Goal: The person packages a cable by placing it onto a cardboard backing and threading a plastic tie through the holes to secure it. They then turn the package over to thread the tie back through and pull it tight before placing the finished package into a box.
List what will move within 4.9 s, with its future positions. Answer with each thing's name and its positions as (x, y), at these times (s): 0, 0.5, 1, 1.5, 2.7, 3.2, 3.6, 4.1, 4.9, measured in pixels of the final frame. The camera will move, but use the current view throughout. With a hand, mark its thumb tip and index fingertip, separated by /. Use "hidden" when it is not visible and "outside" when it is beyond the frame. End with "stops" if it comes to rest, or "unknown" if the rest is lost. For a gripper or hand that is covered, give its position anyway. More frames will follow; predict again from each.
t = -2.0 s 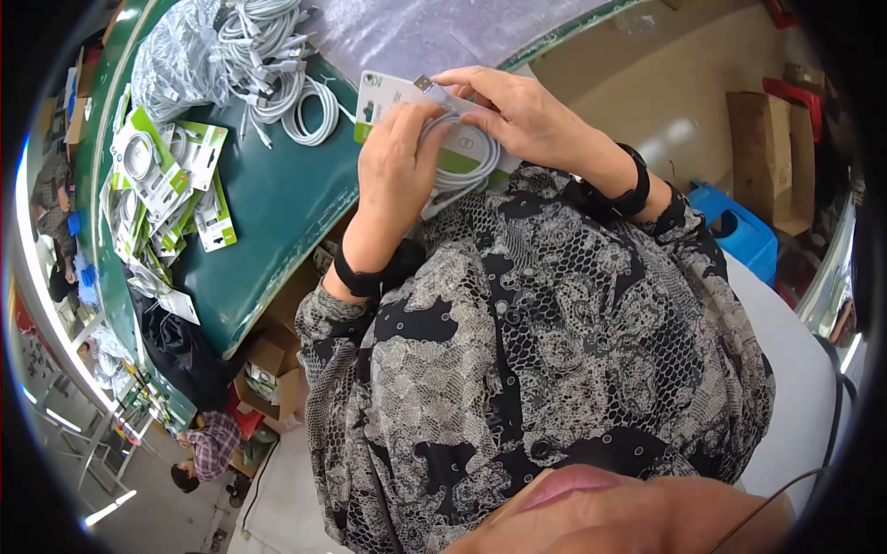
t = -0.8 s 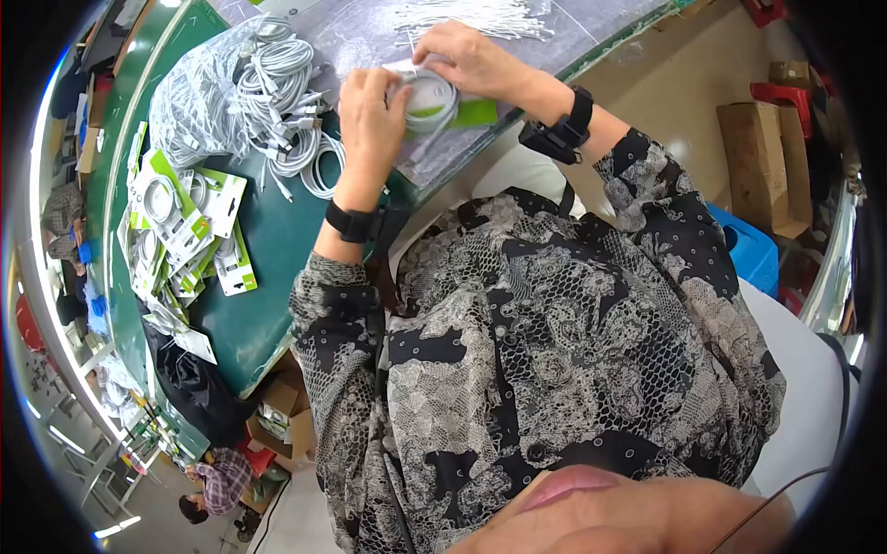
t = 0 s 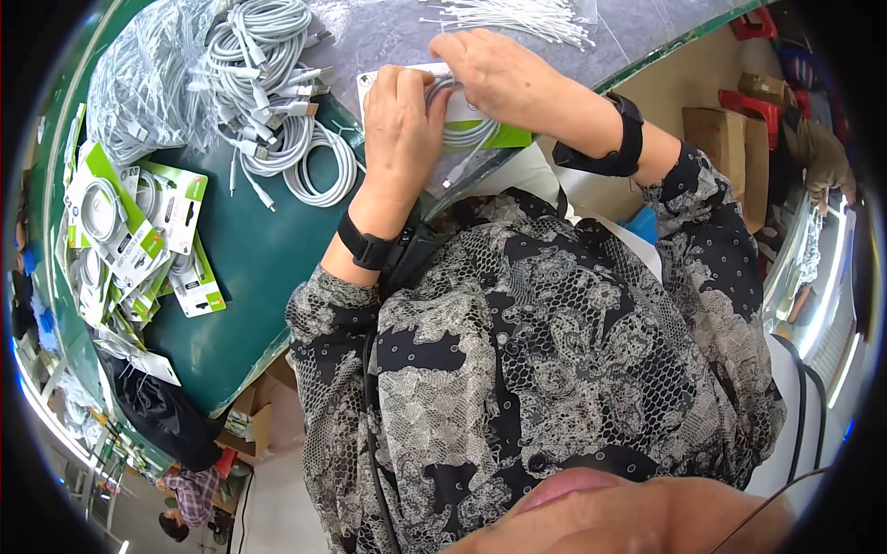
white and green cardboard backing card: (443, 107) (443, 123) (442, 123) (444, 123) (466, 149) (516, 187) (555, 242) (536, 194) (522, 227)
coiled white USB cable: (459, 114) (450, 124) (447, 128) (455, 128) (471, 158) (485, 189) (520, 249) (516, 207) (534, 220)
left hand: (444, 96)/(430, 83) (437, 97)/(433, 77) (439, 102)/(434, 90) (444, 107)/(437, 90) (465, 133)/(476, 120) (480, 166)/(473, 125) (513, 229)/(500, 201) (506, 183)/(488, 158) (517, 198)/(499, 185)
right hand: (468, 72)/(442, 52) (471, 86)/(461, 72) (471, 88)/(454, 64) (474, 83)/(469, 75) (489, 112)/(483, 105) (505, 136)/(503, 128) (554, 230)/(539, 214) (592, 161)/(576, 119) (546, 198)/(550, 188)

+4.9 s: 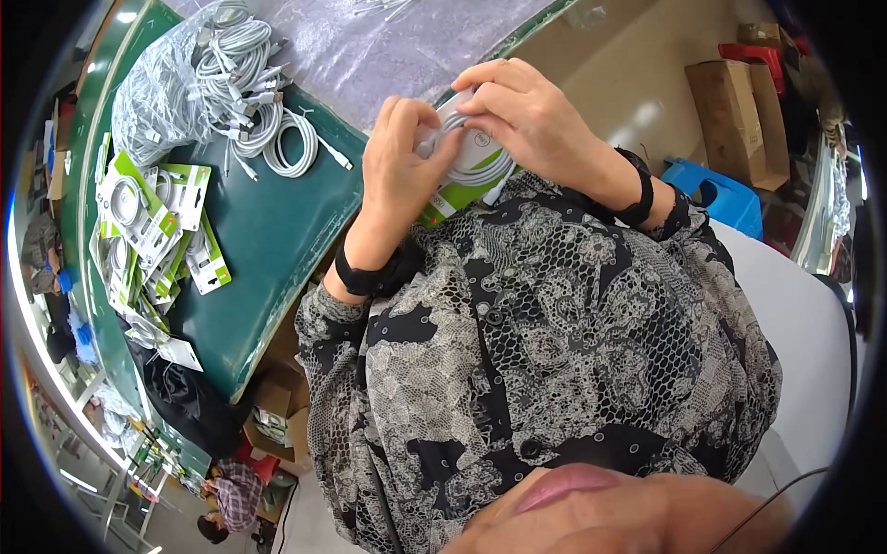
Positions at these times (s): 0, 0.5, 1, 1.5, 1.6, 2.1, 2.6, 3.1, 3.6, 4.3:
white and green cardboard backing card: (460, 155) (455, 138) (381, 2) (390, 29) (394, 23) (399, 28) (399, 55) (458, 133) (426, 39) (407, 75)
coiled white USB cable: (471, 147) (451, 132) outside (406, 24) (410, 18) (417, 23) (402, 57) (458, 137) (442, 30) (424, 65)
left hand: (455, 133)/(431, 122) (434, 126)/(417, 110) (361, 97)/(349, 61) (409, 74)/(404, 50) (372, 69)/(413, 40) (387, 65)/(421, 50) (413, 101)/(389, 102) (450, 196)/(426, 193) (454, 174)/(434, 156) (397, 99)/(401, 83)
right hand: (475, 122)/(469, 108) (484, 107)/(475, 79) outside (439, 64)/(419, 35) (438, 60)/(422, 34) (438, 63)/(430, 45) (427, 90)/(417, 75) (473, 177)/(477, 158) (454, 76)/(447, 56) (439, 101)/(420, 82)

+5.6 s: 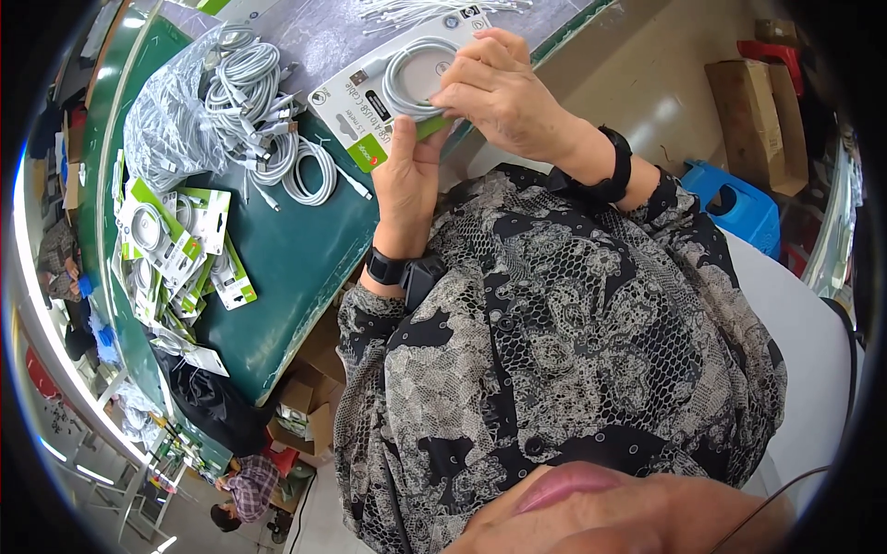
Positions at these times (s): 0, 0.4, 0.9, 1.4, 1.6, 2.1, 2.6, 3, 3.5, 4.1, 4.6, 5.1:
white and green cardboard backing card: (407, 87) (404, 80) (382, 71) (361, 58) (357, 55) (351, 39) (360, 32) (374, 44) (369, 19) (328, 3) (313, 1) (315, 4)
coiled white USB cable: (423, 79) (425, 71) (391, 62) (375, 45) (372, 42) (357, 29) (376, 19) (399, 29) (354, 13) hidden hidden hidden
thin white plastic tie: hidden hidden hidden hidden outside outside (486, 25) (428, 46) (434, 38) (360, 31) stops
left hand: (400, 119)/(404, 91) (405, 121)/(397, 97) (377, 109)/(359, 92) (364, 90)/(334, 75) (359, 89)/(327, 73) (344, 79)/(325, 63) (359, 66)/(324, 49) (380, 78)/(347, 56) (337, 61)/(345, 44) (324, 57)/(337, 39) (323, 60)/(330, 42) (331, 62)/(331, 49)
right hand: (459, 105)/(441, 99) (462, 93)/(447, 91) (469, 4)/outside outside outside outside (489, 18)/(502, 17) (441, 38)/(434, 28) (460, 32)/(455, 27) (386, 44)/(408, 32) (381, 51)/(403, 38) (375, 52)/(394, 41)

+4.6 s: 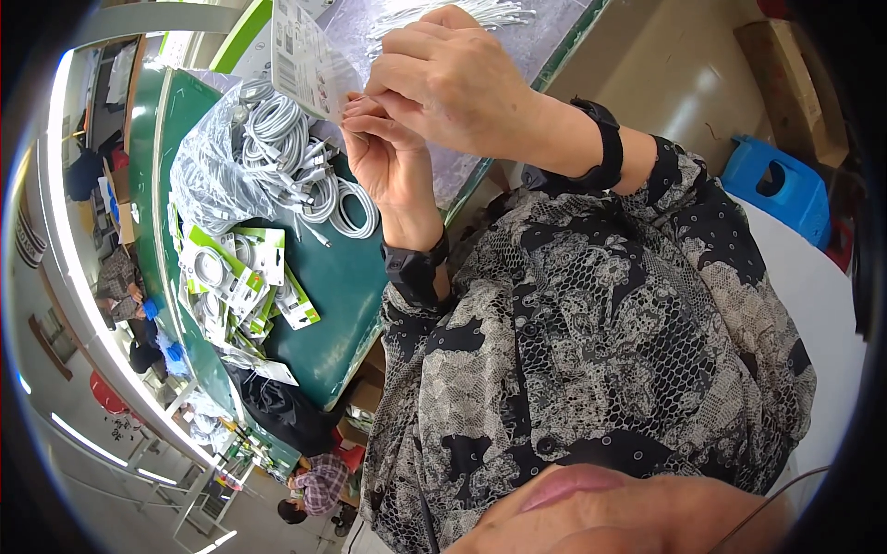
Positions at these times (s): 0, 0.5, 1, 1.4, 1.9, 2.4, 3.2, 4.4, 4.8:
white and green cardboard backing card: (312, 62) (315, 63) (311, 64) (362, 59) (382, 67) (419, 96) (471, 122) (391, 104) (442, 113)
coiled white USB cable: hidden hidden hidden (342, 66) (387, 54) (436, 60) hidden (427, 79) (471, 70)
thin white plastic tie: (355, 96) (354, 94) (353, 94) (388, 93) (428, 95) (442, 104) hidden (446, 101) (450, 104)
left hand: (338, 117)/(340, 97) (346, 116)/(344, 104) (344, 114)/(342, 103) (351, 117)/(363, 93) (381, 112)/(360, 89) (410, 117)/(380, 104) (452, 158)/(420, 137) (400, 137)/(352, 132) (437, 152)/(398, 144)
right hand: (385, 109)/(401, 93) (379, 112)/(393, 98) (379, 112)/(391, 97) (405, 105)/(389, 92) (463, 95)/(445, 84) (464, 100)/(448, 103) (487, 132)/(469, 127) (478, 104)/(465, 94) (476, 113)/(457, 99)

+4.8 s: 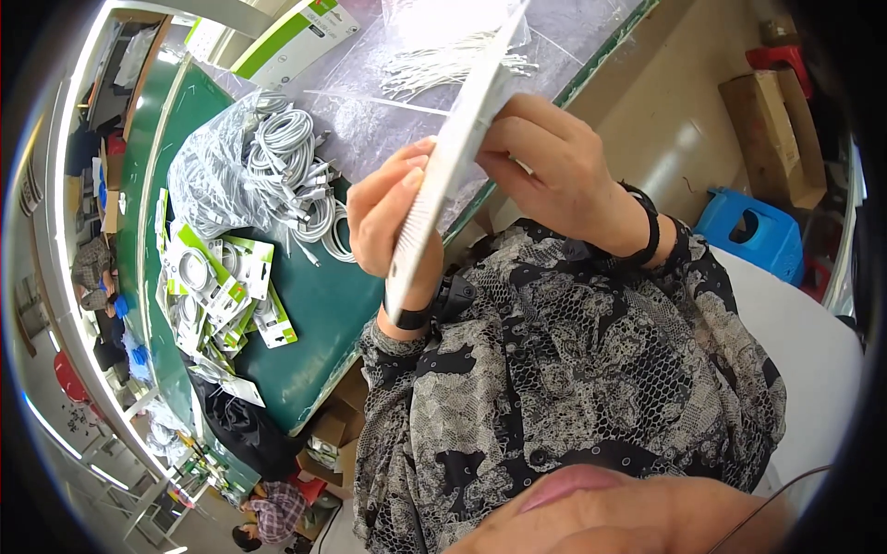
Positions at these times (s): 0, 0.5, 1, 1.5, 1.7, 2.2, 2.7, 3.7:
white and green cardboard backing card: (455, 145) (437, 155) (407, 137) (396, 123) (393, 117) (392, 120) (387, 123) (393, 128)
coiled white USB cable: (485, 111) (466, 110) (444, 112) (423, 113) (416, 108) (416, 110) (412, 115) (421, 118)
thin white plastic tie: (464, 138) (467, 142) (450, 140) (427, 140) stops
left hand: (444, 181)/(414, 168) (442, 187)/(398, 162) (419, 170)/(359, 147) (389, 159)/(362, 137) (393, 157)/(360, 131) (397, 160)/(350, 135) (398, 162)/(342, 133) (404, 167)/(351, 145)
right hand: (484, 149)/(472, 134) (476, 150)/(474, 127) (466, 135)/(461, 125) (448, 143)/(437, 137) (449, 140)/(437, 130) (447, 134)/(438, 126) (445, 139)/(439, 130) (445, 143)/(438, 134)

